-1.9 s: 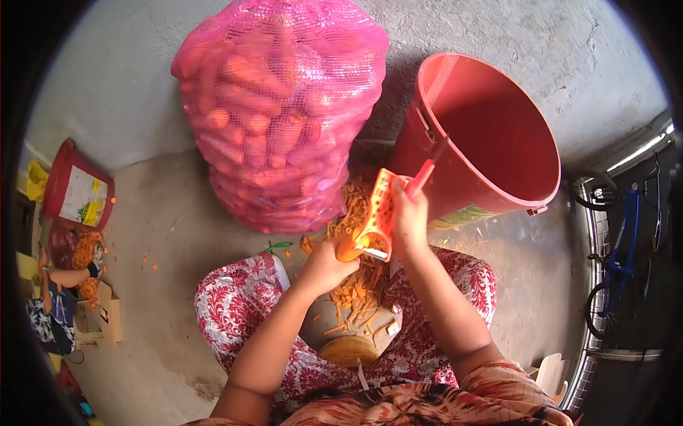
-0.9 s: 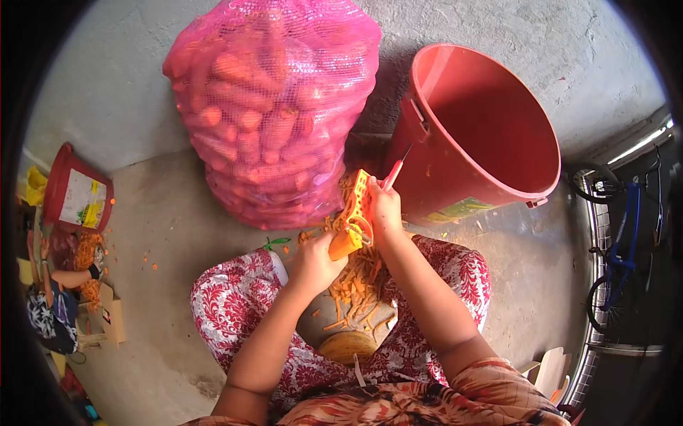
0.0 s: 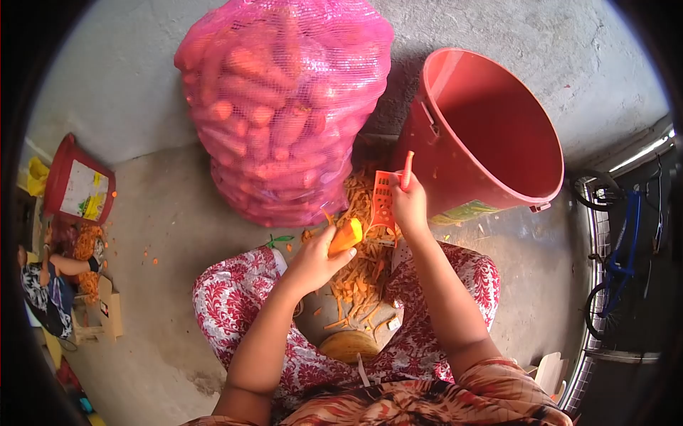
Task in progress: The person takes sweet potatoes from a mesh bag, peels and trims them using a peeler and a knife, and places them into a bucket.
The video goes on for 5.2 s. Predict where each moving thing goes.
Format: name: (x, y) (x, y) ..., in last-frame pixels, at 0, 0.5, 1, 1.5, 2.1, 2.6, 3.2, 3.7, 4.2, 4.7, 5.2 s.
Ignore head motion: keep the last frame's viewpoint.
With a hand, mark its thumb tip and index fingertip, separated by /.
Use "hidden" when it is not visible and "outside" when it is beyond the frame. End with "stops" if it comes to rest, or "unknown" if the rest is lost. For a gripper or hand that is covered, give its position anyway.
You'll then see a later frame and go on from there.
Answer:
orange plastic peeler: (383, 202) (375, 210) (384, 200) (385, 199) (390, 195) (386, 198) (373, 210) (385, 233) (383, 286) (396, 291) (392, 289)
red-handled knife: (409, 162) (415, 168) (424, 169) (424, 166) (429, 166) (433, 165) (418, 163) (369, 186) (342, 261) stops
short orange sweet potato: (346, 236) (365, 249) (356, 251) (367, 271) (359, 261) (352, 243) (363, 253) (370, 274) (522, 148) hidden hidden
left hand: (353, 251)/(337, 240) (380, 265)/(371, 247) (365, 263)/(358, 241) (367, 284)/(362, 264) (361, 272)/(351, 259) (365, 254)/(356, 244) (375, 270)/(371, 266) (374, 292)/(370, 277) (497, 138)/(513, 117) (272, 11)/(278, 10) (323, 31)/(322, 28)
right hand: (393, 174)/(394, 181) (388, 178)/(382, 183) (399, 175)/(391, 179) (400, 172)/(395, 177) (406, 170)/(399, 175) (405, 168)/(398, 172) (388, 172)/(382, 179) (385, 205)/(391, 202) (368, 270)/(368, 268) (366, 273)/(372, 259) (361, 270)/(366, 259)

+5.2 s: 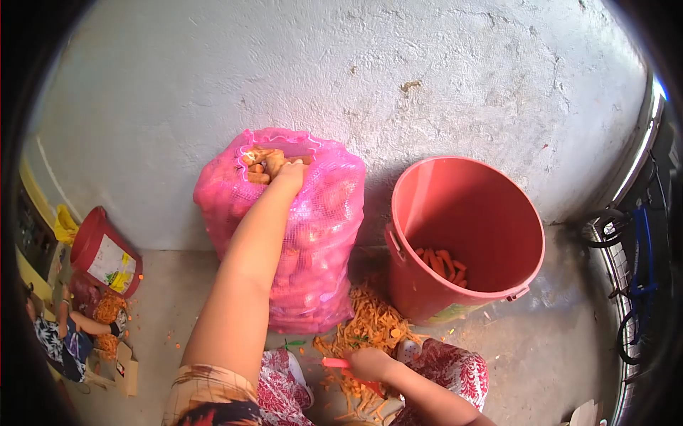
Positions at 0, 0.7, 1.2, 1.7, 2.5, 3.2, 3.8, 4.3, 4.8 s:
orange plastic peeler: (372, 386) (365, 374) (364, 355) (390, 413) outside outside (399, 382) outside (347, 421)
red-handled knife: (330, 362) (329, 353) (357, 323) (415, 376) (427, 405) (368, 423) (462, 363) (351, 422) (399, 398)
long tapered sweet potato: (277, 163) (292, 138) (211, 287) outside outside outside outside outside outside
left hand: (304, 176)/(306, 171) (295, 147)/(292, 133) (212, 309)/(191, 265) outside/(286, 413) (303, 424)/(330, 423) (323, 420)/(338, 420) outside (322, 423)/outside (318, 423)/outside
right hand: (345, 371)/(350, 362) (349, 362)/(351, 355) (356, 342)/(359, 332) (390, 389)/(385, 389) (396, 412)/(389, 411) outside/(338, 424) (432, 365)/(427, 364) outside/(331, 424) (364, 402)/(361, 401)

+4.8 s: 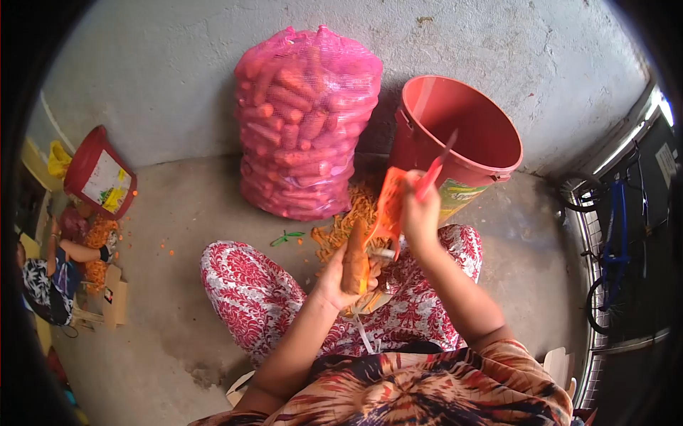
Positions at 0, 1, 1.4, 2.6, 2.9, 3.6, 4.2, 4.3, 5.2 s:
orange plastic peeler: (388, 210) (380, 223) (424, 185) (368, 242) (384, 219) (369, 242) (388, 205) (378, 216) (391, 208)
red-handled knife: (434, 170) (422, 183) (467, 168) (406, 198) (422, 181) (400, 199) (427, 171) (418, 180) (434, 178)
long tapered sweet potato: (355, 259) (361, 267) (364, 264) (363, 276) (369, 271) (364, 274) (358, 255) (355, 252) (358, 248)
left hand: (351, 239)/(373, 248) (356, 239)/(380, 248) (360, 253)/(376, 263) (359, 240)/(376, 243) (362, 244)/(383, 261) (360, 242)/(374, 241) (349, 240)/(365, 246) (347, 236)/(364, 239) (348, 230)/(370, 237)
right hand: (406, 179)/(403, 181) (395, 191)/(394, 195) (449, 165)/(443, 168) (376, 212)/(379, 209) (400, 193)/(402, 195) (382, 212)/(386, 214) (404, 182)/(404, 183) (395, 190)/(394, 190) (409, 182)/(408, 181)

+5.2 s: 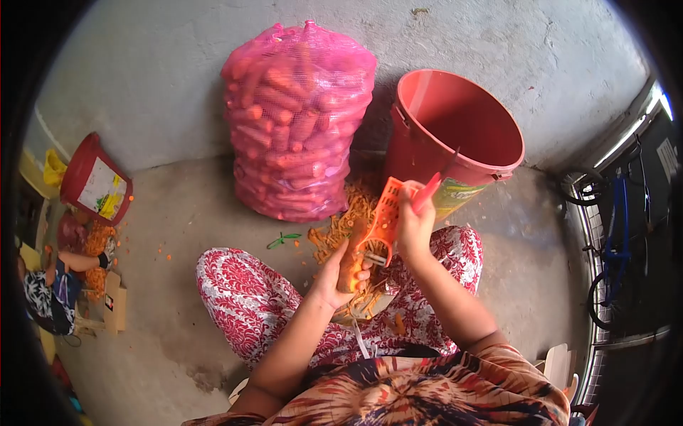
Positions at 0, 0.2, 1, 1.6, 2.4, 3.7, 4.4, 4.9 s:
orange plastic peeler: (385, 217) (370, 234) (368, 239) (371, 233) (366, 246) (362, 248) (389, 218) (378, 223)
red-handled knife: (432, 184) (414, 198) (411, 202) (410, 194) (406, 206) (395, 208) (432, 182) (418, 191)
long tapered sweet potato: (352, 258) (357, 268) (346, 250) (354, 259) (356, 272) (358, 279) (359, 269) (359, 273)
left hand: (341, 239)/(364, 247) (349, 237)/(370, 245) (342, 235)/(362, 231) (348, 237)/(371, 242) (346, 239)/(365, 238) (350, 242)/(366, 241) (353, 251)/(371, 260) (370, 285)/(375, 263)
right hand: (405, 188)/(404, 187) (390, 204)/(389, 203) (382, 208)/(382, 207) (388, 202)/(388, 202) (380, 214)/(380, 212) (372, 217)/(371, 217) (404, 188)/(401, 187) (386, 201)/(387, 201)

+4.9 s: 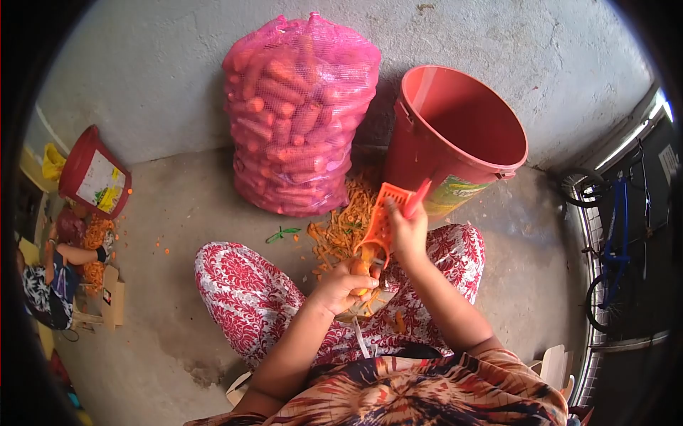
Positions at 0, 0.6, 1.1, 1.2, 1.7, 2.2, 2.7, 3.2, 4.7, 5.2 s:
orange plastic peeler: (381, 220) (370, 226) (377, 222) (383, 218) (390, 209) (386, 242) (391, 227) (372, 229) (366, 232) (385, 204)
red-handled knife: (423, 189) (410, 193) (419, 193) (426, 193) (431, 183) (414, 211) (431, 202) (412, 200) (394, 199) (423, 172)
long tapered sweet potato: (361, 271) (357, 272) (353, 276) (357, 277) (362, 274) (327, 252) (357, 270) (357, 277) (359, 281) (365, 262)
left hand: (372, 283)/(377, 261) (372, 288)/(372, 264) (360, 290)/(370, 273) (360, 294)/(369, 281) (364, 304)/(372, 289) (309, 247)/(336, 243) (361, 271)/(368, 253) (368, 284)/(373, 268) (370, 294)/(371, 275) (373, 280)/(372, 259)
right hand: (390, 198)/(391, 198) (376, 206)/(385, 201) (387, 199)/(390, 197) (392, 196)/(395, 195) (400, 193)/(407, 197) (388, 222)/(383, 223) (403, 206)/(400, 204) (383, 209)/(384, 208) (374, 214)/(379, 207) (396, 185)/(400, 190)

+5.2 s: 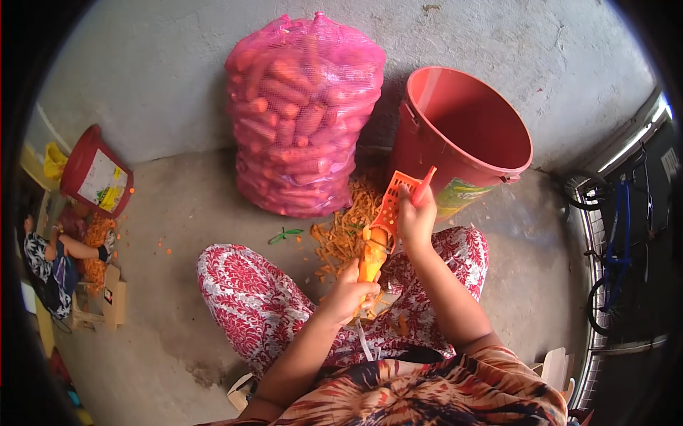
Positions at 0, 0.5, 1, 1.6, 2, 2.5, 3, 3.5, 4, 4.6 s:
orange plastic peeler: (391, 208) (384, 218) (397, 200) (378, 231) (418, 198) (378, 237) (440, 192) (378, 229) (366, 243) (395, 214)
red-handled knife: (429, 176) (425, 184) (438, 169) (417, 200) (462, 177) (420, 211) (479, 182) (406, 200) (390, 209) (436, 199)
long tapered sweet potato: (370, 266) (359, 276) (363, 273) (354, 278) (368, 278) (360, 282) (364, 275) (367, 272) (358, 280) (363, 269)
left hand: (378, 285)/(378, 264) (371, 282)/(373, 275) (369, 295)/(370, 288) (361, 291)/(365, 284) (370, 298)/(375, 292) (373, 290)/(374, 281) (374, 300)/(373, 293) (376, 291)/(374, 288) (369, 292)/(367, 287) (373, 287)/(362, 286)
right hand: (402, 189)/(406, 194) (394, 197)/(397, 199) (409, 184)/(411, 185) (386, 211)/(387, 206) (432, 181)/(433, 182) (391, 219)/(399, 220) (458, 178)/(459, 180) (391, 210)/(398, 209) (377, 224)/(383, 217) (413, 195)/(419, 190)

